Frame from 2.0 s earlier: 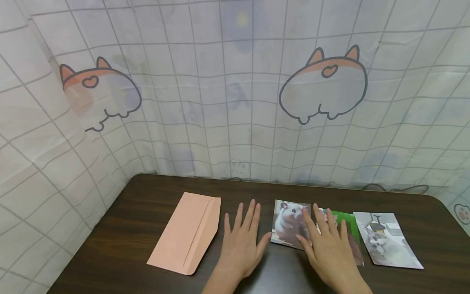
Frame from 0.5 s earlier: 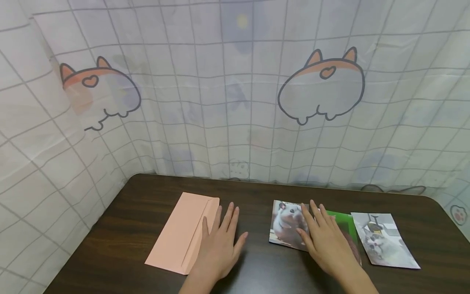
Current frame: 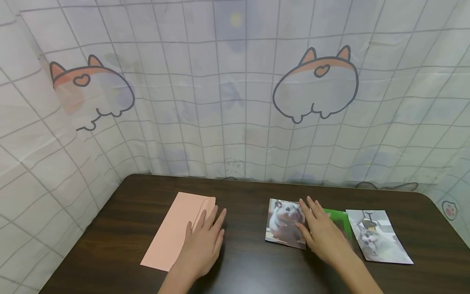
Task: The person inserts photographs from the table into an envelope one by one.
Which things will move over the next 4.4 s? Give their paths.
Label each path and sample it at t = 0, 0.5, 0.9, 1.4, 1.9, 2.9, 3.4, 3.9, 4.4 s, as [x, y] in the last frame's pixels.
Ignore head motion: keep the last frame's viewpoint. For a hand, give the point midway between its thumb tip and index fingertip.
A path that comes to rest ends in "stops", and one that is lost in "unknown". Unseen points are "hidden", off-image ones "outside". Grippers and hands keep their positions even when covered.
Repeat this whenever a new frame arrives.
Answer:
left hand: [226, 218] [209, 216] [200, 218] [195, 221] [192, 220] [192, 220] [192, 219] [189, 218] [188, 217]

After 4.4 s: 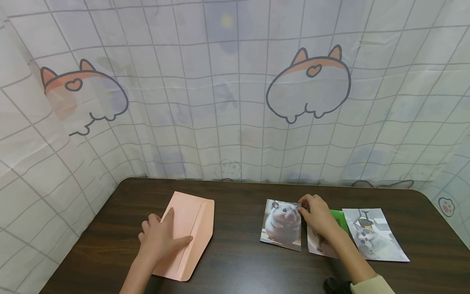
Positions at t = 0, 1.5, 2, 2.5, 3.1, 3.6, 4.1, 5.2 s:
pink envelope: [184, 234] [188, 232] [189, 231] [191, 231] [196, 229] [199, 227] [201, 225] [212, 215]
left hand: [184, 219] [188, 215] [189, 214] [192, 214] [198, 212] [200, 210] [202, 209] [210, 200]

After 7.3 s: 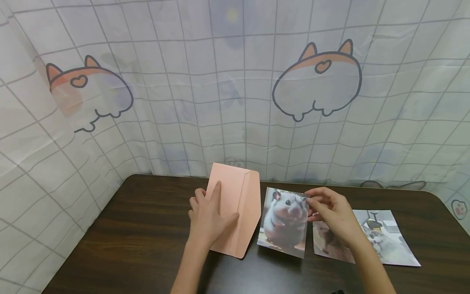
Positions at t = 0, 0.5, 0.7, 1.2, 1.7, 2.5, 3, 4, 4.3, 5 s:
pink envelope: [232, 210] [235, 211] [237, 211] [239, 211] [241, 211] [242, 212] [245, 213] [249, 215] stops
hamster photo: [283, 222] [282, 222] [281, 223] [278, 224] [274, 224] [268, 224] [270, 224] [273, 223] stops
left hand: [227, 196] [231, 196] [233, 197] [235, 197] [236, 197] [238, 196] [241, 198] [244, 200] stops
right hand: [302, 195] [302, 195] [300, 195] [296, 197] [293, 198] [288, 200] [290, 200] [292, 199] stops

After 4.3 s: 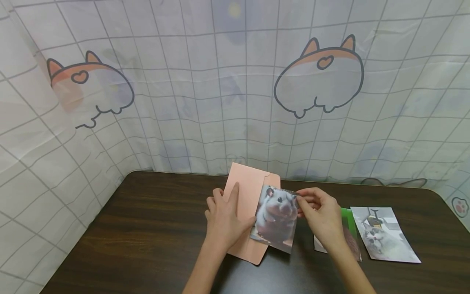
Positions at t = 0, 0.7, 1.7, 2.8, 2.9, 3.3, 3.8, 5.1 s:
pink envelope: [250, 212] [253, 212] [259, 212] [263, 212] [265, 213] [269, 213] [271, 214] [276, 214]
left hand: [245, 198] [248, 197] [254, 199] [257, 199] [258, 199] [261, 201] [263, 201] [266, 203]
right hand: [294, 194] [295, 194] [291, 196] [288, 197] [288, 197] [287, 198] [285, 197] [289, 194]

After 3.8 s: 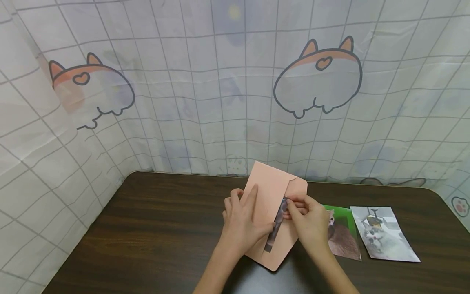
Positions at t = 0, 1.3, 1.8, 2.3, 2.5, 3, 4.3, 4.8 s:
pink envelope: [271, 214] [276, 214] [268, 213] [262, 215] [261, 216] [259, 216] stops
hamster photo: [277, 224] [281, 220] [276, 217] [269, 219] [269, 218] [267, 217] [265, 215] [263, 215]
left hand: [263, 201] [266, 203] [261, 200] [257, 202] [256, 202] [253, 201] stops
right hand: [284, 197] [289, 193] [285, 192] [285, 193] [288, 191] [294, 188] [316, 186] [321, 187]

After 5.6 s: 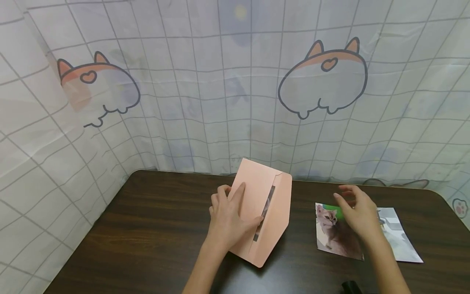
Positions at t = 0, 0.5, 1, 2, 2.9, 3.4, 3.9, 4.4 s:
right hand: [332, 189] [335, 192] [341, 196] [346, 207] [347, 210] [346, 208] [345, 205] [345, 204]

